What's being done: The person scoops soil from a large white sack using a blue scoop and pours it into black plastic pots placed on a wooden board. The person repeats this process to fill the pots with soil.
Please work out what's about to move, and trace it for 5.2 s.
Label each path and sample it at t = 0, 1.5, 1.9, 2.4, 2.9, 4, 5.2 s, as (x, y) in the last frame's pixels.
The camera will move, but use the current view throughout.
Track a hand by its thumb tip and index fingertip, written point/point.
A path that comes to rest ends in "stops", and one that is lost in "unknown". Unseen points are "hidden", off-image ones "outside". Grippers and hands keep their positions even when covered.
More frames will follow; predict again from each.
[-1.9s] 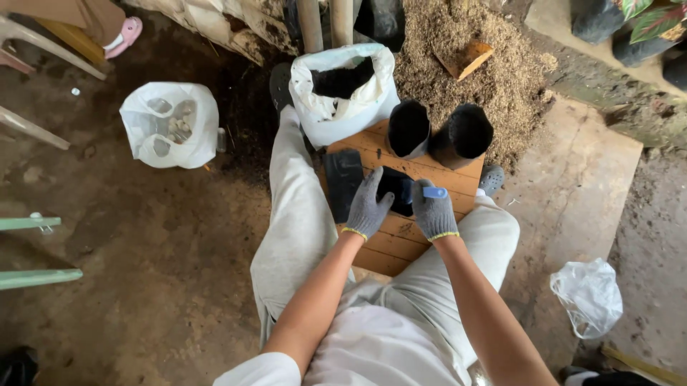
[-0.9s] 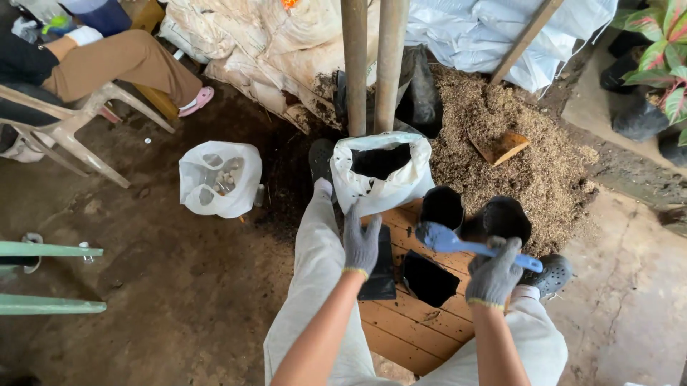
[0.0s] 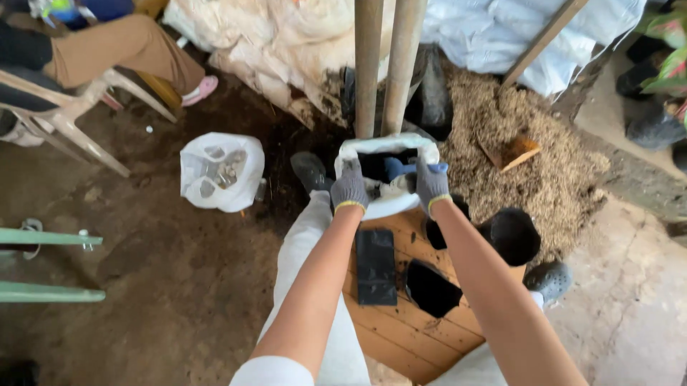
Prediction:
blue plastic scoop: (410, 168) (415, 167) (425, 166) (430, 164) (435, 165) (466, 318) (453, 312)
left hand: (358, 191)/(353, 156) (364, 190)/(356, 153) (368, 174)/(347, 148) (374, 164)/(356, 144) (359, 156)/(358, 146) (401, 270)/(413, 255) (400, 266)/(407, 250)
right hand: (412, 164)/(406, 171) (432, 156)/(417, 159) (444, 153)/(428, 158) (443, 146)/(430, 155) (464, 153)/(443, 158) (490, 314)/(474, 309) (467, 305)/(458, 310)

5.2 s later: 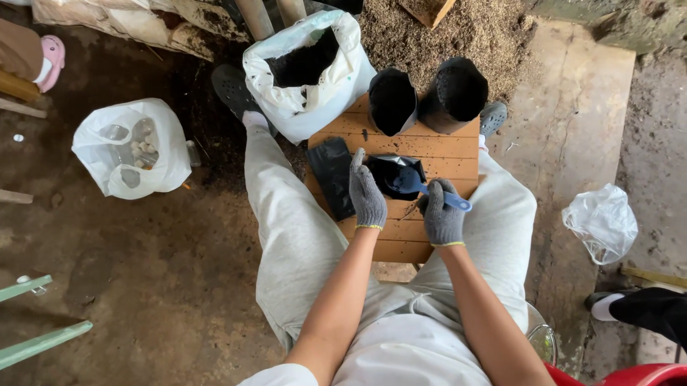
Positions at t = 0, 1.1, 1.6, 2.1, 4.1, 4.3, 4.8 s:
blue plastic scoop: (425, 190) (430, 173) (418, 176) (426, 181) (415, 162) (404, 161) (409, 164)
black plastic bag pot: (393, 177) (395, 179) (391, 174) (396, 181) (387, 169) (386, 167) (388, 161)
left hand: (360, 167)/(361, 149) (362, 176)/(359, 159) (340, 165)/(354, 150) (376, 162)/(368, 148) (349, 177)/(351, 157) (355, 181)/(355, 163) (350, 169)/(354, 148)
right hand: (436, 178)/(429, 186) (435, 162)/(426, 173) (422, 163)/(414, 173) (427, 165)/(422, 173) (432, 149)/(422, 162) (424, 153)/(413, 164) (435, 150)/(426, 168)

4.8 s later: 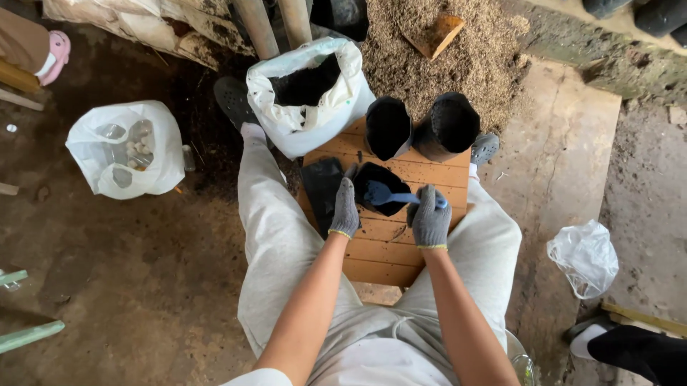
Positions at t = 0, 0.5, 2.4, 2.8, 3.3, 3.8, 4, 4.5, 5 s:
blue plastic scoop: (399, 197) (417, 199) (414, 201) (422, 163) (323, 80) (302, 99) (302, 99) (332, 71) (312, 87)
left hand: (343, 195)/(349, 174) (335, 204)/(346, 179) (361, 187)/(354, 172) (303, 152)/(298, 141) (305, 116)/(270, 78) (308, 119)/(275, 82) (310, 120)/(277, 83) (301, 124)/(279, 82) (307, 120)/(281, 83)
right hand: (425, 187)/(415, 202) (434, 186)/(424, 204) (429, 181)/(423, 204) (449, 145)/(435, 163) (324, 72)/(325, 76) (298, 107)/(298, 106) (301, 109)/(299, 108) (332, 52)/(326, 71) (301, 83)/(307, 98)

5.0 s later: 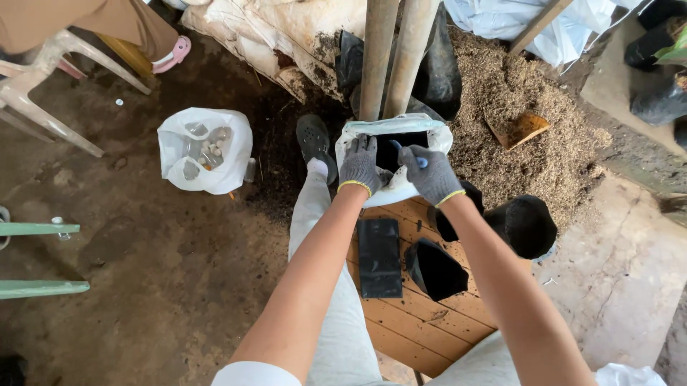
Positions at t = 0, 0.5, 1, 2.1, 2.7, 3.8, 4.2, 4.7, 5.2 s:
blue plastic scoop: (407, 154) (419, 153) (429, 149) (421, 160) (427, 167) (444, 185) (483, 262) (488, 318) (476, 318)
black plastic bag pot: (436, 269) (436, 269) (436, 269) (436, 269) (436, 269) (436, 269) (436, 269) (441, 282) (447, 291)
left hand: (385, 176)/(372, 137) (381, 174)/(371, 137) (383, 175)/(371, 138) (382, 176)/(377, 142) (373, 156)/(369, 135) (374, 155)/(376, 142) (405, 215)/(417, 201) (453, 274)/(457, 261) (442, 259)/(447, 249)
right hand: (399, 149)/(398, 161) (435, 132)/(420, 148) (449, 130)/(433, 146) (450, 150)/(431, 157) (465, 156)/(442, 164) (497, 181)/(465, 187) (547, 270)/(510, 268) (543, 330)/(510, 325) (487, 315)/(472, 315)

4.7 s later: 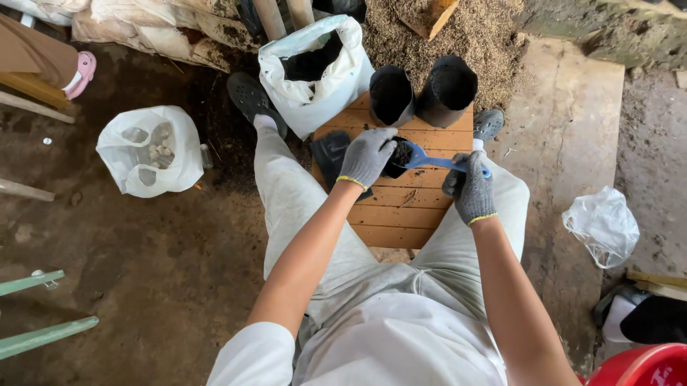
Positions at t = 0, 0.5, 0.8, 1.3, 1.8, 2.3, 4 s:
blue plastic scoop: (436, 162) (424, 164) (411, 163) (410, 150) (413, 155) (412, 144) (400, 150)
black plastic bag pot: (395, 159) (397, 155) (390, 148) (387, 140) (389, 141) (385, 141) (382, 149)
left hand: (399, 141)/(398, 129) (381, 127)/(383, 118) (362, 140)/(354, 130) (371, 141)/(358, 129) (365, 143)/(361, 130) (356, 137)/(353, 129) (349, 146)/(351, 134)
right hand: (479, 148)/(455, 160) (431, 155)/(422, 164) (416, 169)/(410, 170) (413, 164)/(406, 161) (429, 146)/(421, 163) (430, 129)/(423, 148) (414, 134)/(404, 153)

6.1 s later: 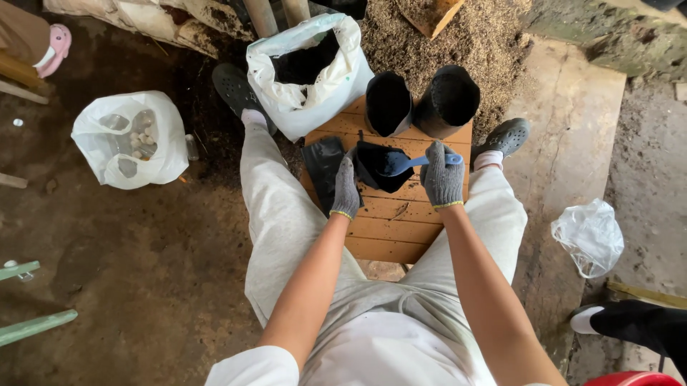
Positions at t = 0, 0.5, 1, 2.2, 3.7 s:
blue plastic scoop: (416, 162) (413, 162) (412, 164) (403, 165) (323, 59)
black plastic bag pot: (381, 167) (382, 165) (383, 166) (379, 167) (368, 162)
left hand: (345, 163)/(349, 149) (342, 156)/(347, 148) (340, 158)/(346, 148) (343, 161)/(348, 150) (290, 88)/(260, 67)
right hand: (432, 141)/(426, 164) (430, 143)/(422, 165) (432, 145)/(422, 165) (422, 149)/(411, 168) (323, 45)/(324, 58)

